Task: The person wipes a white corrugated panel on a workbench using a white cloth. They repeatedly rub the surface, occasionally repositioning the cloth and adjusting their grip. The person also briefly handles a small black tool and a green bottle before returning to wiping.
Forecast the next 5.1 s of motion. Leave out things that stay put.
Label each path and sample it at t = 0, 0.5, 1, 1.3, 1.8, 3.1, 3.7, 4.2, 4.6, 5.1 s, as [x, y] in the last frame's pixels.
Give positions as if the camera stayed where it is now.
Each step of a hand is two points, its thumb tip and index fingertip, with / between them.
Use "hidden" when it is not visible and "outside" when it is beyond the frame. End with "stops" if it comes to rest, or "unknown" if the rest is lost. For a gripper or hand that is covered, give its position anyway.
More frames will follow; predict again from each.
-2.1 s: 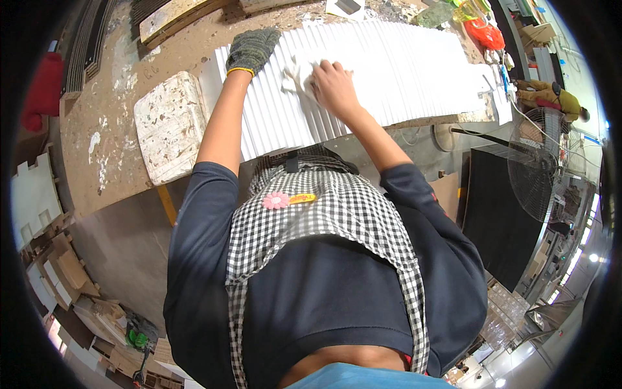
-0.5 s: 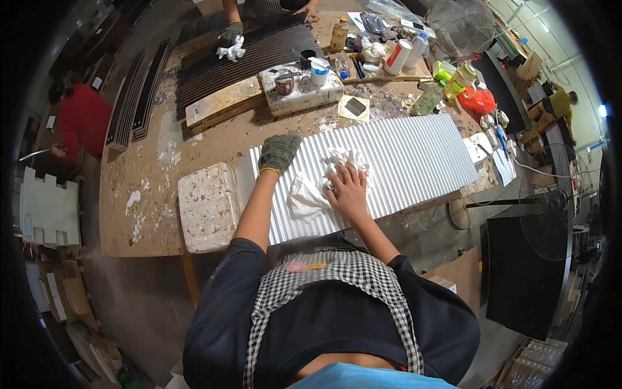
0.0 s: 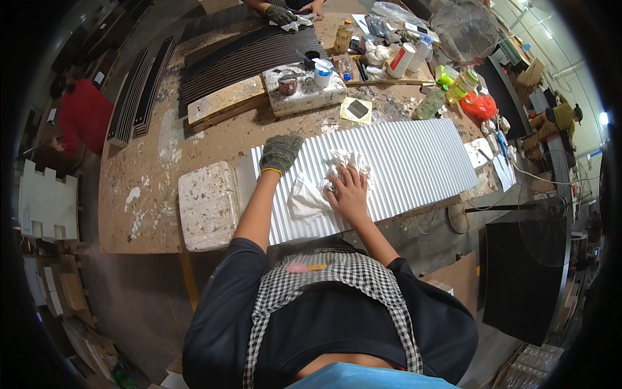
white cloth: [324, 186] [324, 186] [324, 186] [324, 188] [352, 251] [322, 248] [336, 247] [348, 245] [363, 242] [393, 235]
left hand: [299, 140]/[293, 141] [301, 140]/[294, 142] [301, 140]/[295, 140] [300, 140]/[294, 140] [300, 140]/[295, 137] [288, 141]/[289, 144] [287, 139]/[286, 142] [279, 138]/[281, 138] [281, 137]/[284, 135] [249, 171]/[239, 158]
right hand: [327, 191]/[331, 177] [328, 191]/[332, 176] [329, 191]/[332, 177] [330, 188]/[333, 176] [357, 249]/[358, 244] [316, 244]/[324, 246] [335, 236]/[346, 239] [354, 233]/[366, 236] [371, 228]/[378, 230] [413, 216]/[417, 219]

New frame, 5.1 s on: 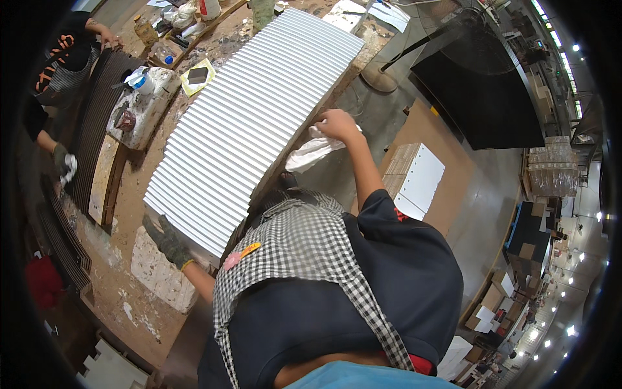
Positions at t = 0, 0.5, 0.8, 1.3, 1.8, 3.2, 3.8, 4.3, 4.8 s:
white cloth: [316, 149] [326, 100] [299, 104] [220, 161] [219, 179] [398, 60] [340, 42] [314, 29] [401, 64]
left hand: [160, 216]/[146, 214] [178, 210]/[159, 214] [187, 196]/[161, 190] [202, 192]/[193, 168] [218, 190]/[210, 168] [214, 139]/[206, 125] stops
right hand: [320, 119]/[326, 118] [349, 77]/[348, 81] [325, 74]/[323, 69] [238, 148]/[243, 138] [223, 201]/[212, 170] [373, 58]/[374, 58] [346, 47]/[343, 41] [306, 28]/[309, 20] [373, 62]/[374, 61]

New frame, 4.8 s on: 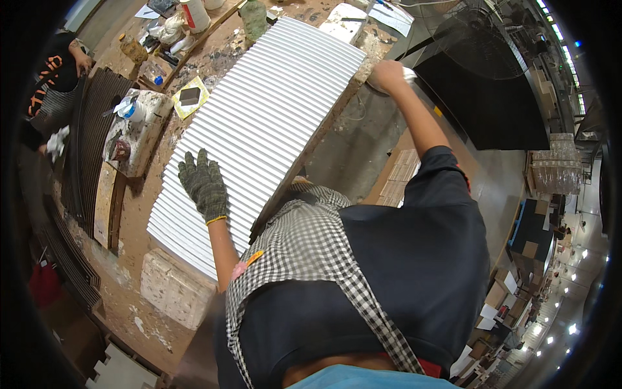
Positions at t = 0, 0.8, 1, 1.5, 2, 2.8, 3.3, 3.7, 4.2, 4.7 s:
white cloth: [404, 76] [326, 40] [320, 42] [324, 30] [324, 30] outside [318, 33] [274, 16] [345, 33] [337, 40]
right hand: [375, 74]/[376, 73] [332, 42]/[335, 38] [322, 45]/[326, 42] [324, 43]/[328, 39] [325, 40]/[327, 36] outside [329, 39]/[326, 37] [278, 15]/[279, 14] [352, 31]/[353, 24] [341, 48]/[342, 45]

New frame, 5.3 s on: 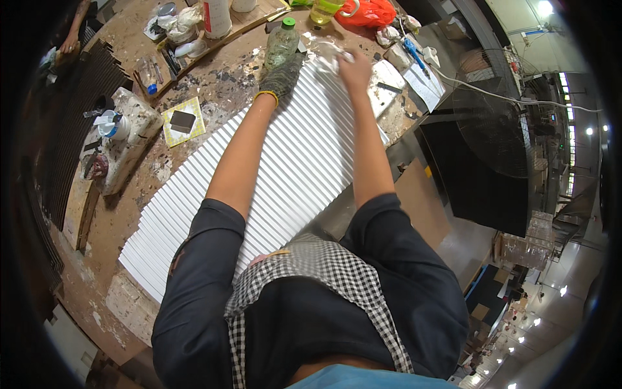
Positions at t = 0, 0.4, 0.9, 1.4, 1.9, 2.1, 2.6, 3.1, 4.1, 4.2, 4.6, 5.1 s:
white cloth: [332, 56] [339, 87] [322, 74] [388, 149] [274, 104] [263, 98] [311, 136] [259, 66] [245, 157] stops
left hand: [298, 62]/[297, 56] [296, 63]/[295, 57] [288, 64]/[293, 56] [256, 80]/[267, 64] [247, 107]/[248, 93] [246, 102]/[246, 93] [249, 109]/[252, 92] [245, 104]/[249, 90] [153, 215]/[136, 215] [154, 212]/[138, 212] [155, 215]/[137, 217] [154, 217]/[136, 218]
right hand: [335, 54]/[344, 51] [342, 88]/[345, 81] [335, 94]/[333, 85] [391, 157]/[398, 142] [290, 96]/[290, 84] [256, 68]/[254, 57] [329, 143]/[338, 123] [268, 66]/[267, 59] [263, 136]/[264, 133] [263, 135]/[265, 134] [262, 133]/[262, 128] [263, 140]/[266, 134]

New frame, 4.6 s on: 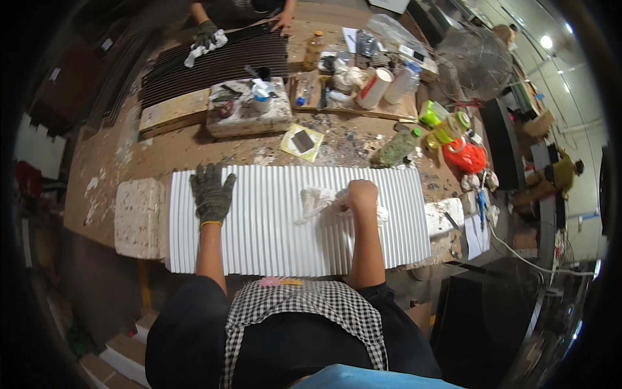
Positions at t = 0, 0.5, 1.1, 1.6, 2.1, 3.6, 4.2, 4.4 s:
white cloth: [328, 202] [328, 205] [328, 200] [331, 193] [335, 184] [328, 193] [402, 219] [460, 220]
left hand: [232, 178]/[217, 165] [231, 178]/[216, 166] [235, 176]/[219, 162] [235, 174]/[220, 162] [235, 174]/[219, 162] [289, 186]/[277, 163] [319, 225]/[336, 228] [309, 155]/[321, 145]
right hand: [351, 196]/[352, 193] [348, 201]/[353, 199] [345, 206]/[351, 198] [348, 198]/[359, 192] [351, 192]/[362, 194] [348, 197]/[359, 196] [399, 220]/[406, 212] [461, 231]/[480, 217]

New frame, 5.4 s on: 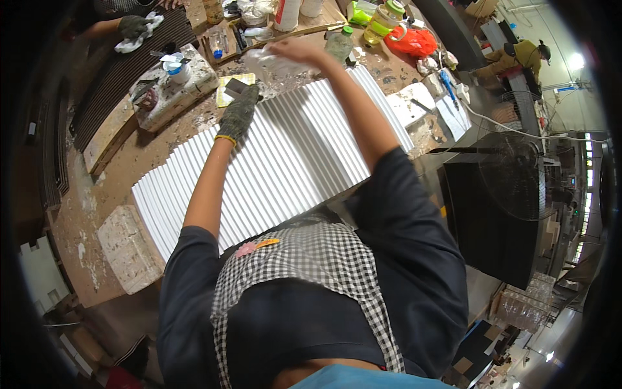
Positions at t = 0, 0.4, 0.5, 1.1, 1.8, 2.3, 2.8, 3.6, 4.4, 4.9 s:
white cloth: [274, 64] [317, 149] [315, 150] [304, 85] [309, 108] [313, 102] [325, 114] [402, 134] [322, 73] [313, 102]
left hand: [253, 101]/[261, 87] [292, 83]/[294, 80] [290, 84]/[291, 83] [287, 80]/[290, 85] [285, 87]/[289, 80] [285, 87]/[286, 74] [284, 90]/[291, 80] [287, 89]/[293, 78] [287, 87]/[292, 78] [286, 94]/[292, 82]
right hand: [273, 49]/[277, 58] [343, 151]/[348, 146] [342, 152]/[347, 146] [314, 62]/[322, 60] [320, 115]/[327, 112] [326, 113]/[328, 108] [325, 143]/[324, 129] [378, 126]/[374, 120] [325, 75]/[326, 68] [335, 114]/[335, 103]

